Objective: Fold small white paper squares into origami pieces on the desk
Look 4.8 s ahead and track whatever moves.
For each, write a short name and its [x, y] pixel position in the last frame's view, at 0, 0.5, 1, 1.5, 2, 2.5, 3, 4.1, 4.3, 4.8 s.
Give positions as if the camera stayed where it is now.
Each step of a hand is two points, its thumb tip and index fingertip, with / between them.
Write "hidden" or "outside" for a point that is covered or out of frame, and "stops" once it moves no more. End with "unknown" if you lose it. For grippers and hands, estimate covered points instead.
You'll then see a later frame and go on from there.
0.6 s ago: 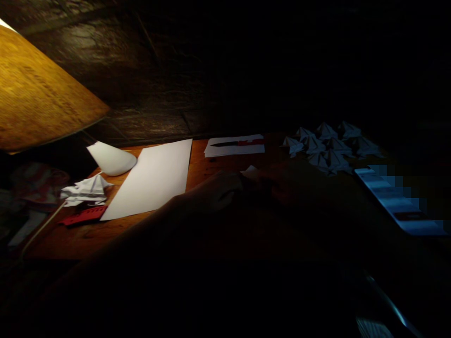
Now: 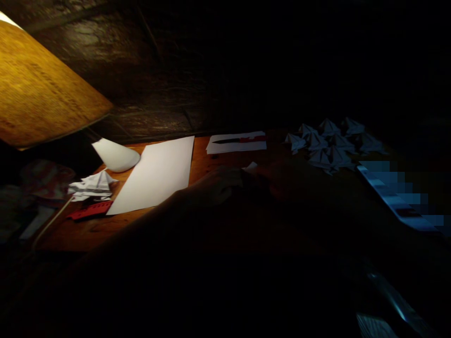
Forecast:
left hand: [230, 188]/[245, 190] [229, 188]/[242, 181] [228, 188]/[242, 182] [227, 189]/[243, 178] [231, 188]/[250, 184] [230, 189]/[252, 188] [230, 189]/[251, 188] [232, 188]/[247, 190] [234, 190]/[252, 191] [228, 189]/[256, 186]
right hand: [269, 184]/[261, 180] [265, 190]/[249, 183] [263, 193]/[248, 186] [261, 193]/[243, 182] [269, 179]/[257, 180] [273, 183]/[262, 184] [274, 183]/[263, 185] [275, 184]/[264, 185] [272, 186]/[258, 182] [272, 164]/[270, 161]

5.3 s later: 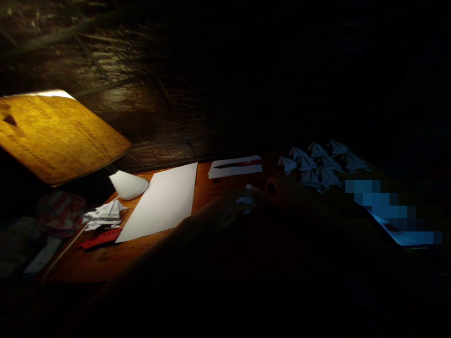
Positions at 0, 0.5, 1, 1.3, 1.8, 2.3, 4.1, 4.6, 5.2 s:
left hand: [236, 212]/[256, 208] [234, 213]/[254, 210] [235, 213]/[251, 208] [235, 213]/[252, 208] [237, 212]/[254, 206] [237, 212]/[249, 210] [245, 205]/[255, 193] [242, 207]/[252, 194] [239, 204]/[248, 200]
right hand: [258, 190]/[268, 193] [253, 189]/[260, 193] [259, 198]/[257, 198] [259, 199]/[257, 199] [261, 199]/[256, 201] [262, 201]/[256, 204] [265, 210]/[254, 213] [262, 210]/[255, 198] [259, 213]/[249, 201]

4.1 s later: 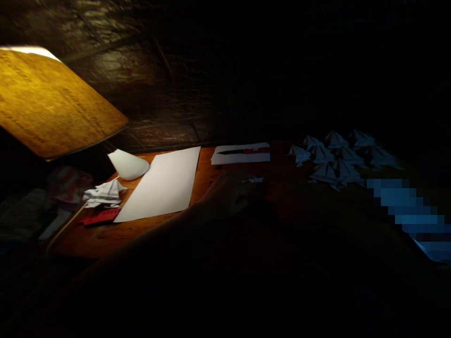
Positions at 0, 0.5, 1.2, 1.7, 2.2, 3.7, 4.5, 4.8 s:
small white folded origami paper: [255, 182] [254, 186] [251, 188] [250, 190] [252, 190] [253, 194] stops
left hand: [247, 196]/[259, 184] [244, 198]/[256, 184] [241, 194]/[251, 191] [243, 189]/[248, 187] [249, 194]/[253, 189] [252, 201]/[256, 197] stops
right hand: [269, 203]/[257, 206] [265, 203]/[259, 189] [262, 205]/[252, 192] [259, 198]/[249, 189] [260, 200]/[249, 184] [262, 193]/[257, 190] [262, 193]/[258, 186] [261, 193]/[256, 186]

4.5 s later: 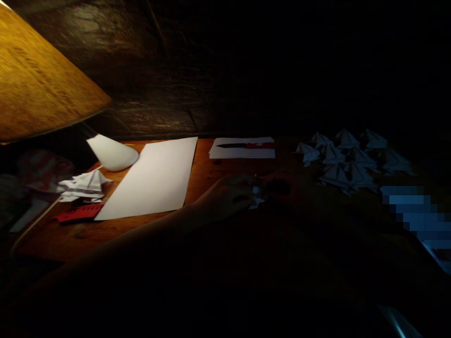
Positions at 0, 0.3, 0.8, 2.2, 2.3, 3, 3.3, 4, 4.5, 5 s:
right hand: [266, 194]/[262, 186] [264, 194]/[260, 186] [269, 196]/[259, 185] [271, 194]/[257, 196] [272, 195]/[257, 195] [271, 195]/[258, 197] [271, 197]/[257, 198] [271, 196]/[262, 197] stops

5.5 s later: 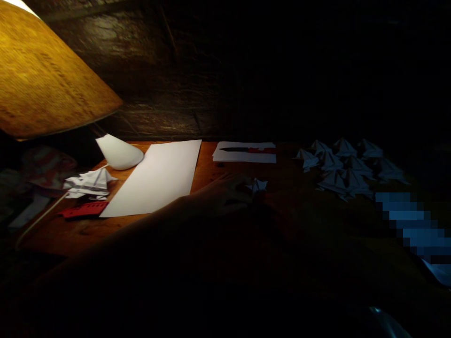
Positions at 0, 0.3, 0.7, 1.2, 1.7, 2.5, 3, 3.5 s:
left hand: [243, 206]/[250, 206] [243, 207]/[253, 206] [245, 207]/[253, 206] [247, 193]/[255, 193] [254, 182]/[256, 182] [253, 182]/[260, 186] [251, 182]/[259, 188] [252, 182]/[256, 184]
right hand: [269, 211]/[256, 204] [276, 212]/[258, 201] [272, 216]/[256, 207] [262, 222]/[252, 211] [259, 226]/[254, 210] stops

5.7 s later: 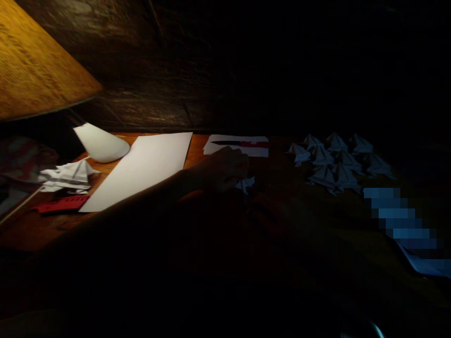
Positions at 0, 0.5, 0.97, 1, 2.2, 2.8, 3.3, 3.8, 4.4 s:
small white folded origami paper: [245, 186] [250, 194] [250, 195] [250, 195] [250, 197] [253, 192] [250, 197] [263, 202] [271, 201]
left hand: [237, 179]/[244, 181] [233, 191]/[250, 192] [236, 194]/[252, 193] [237, 195]/[252, 194] [242, 195]/[250, 190] [248, 190]/[253, 186] [244, 194]/[255, 196] [241, 199]/[265, 210] [244, 206]/[267, 217]

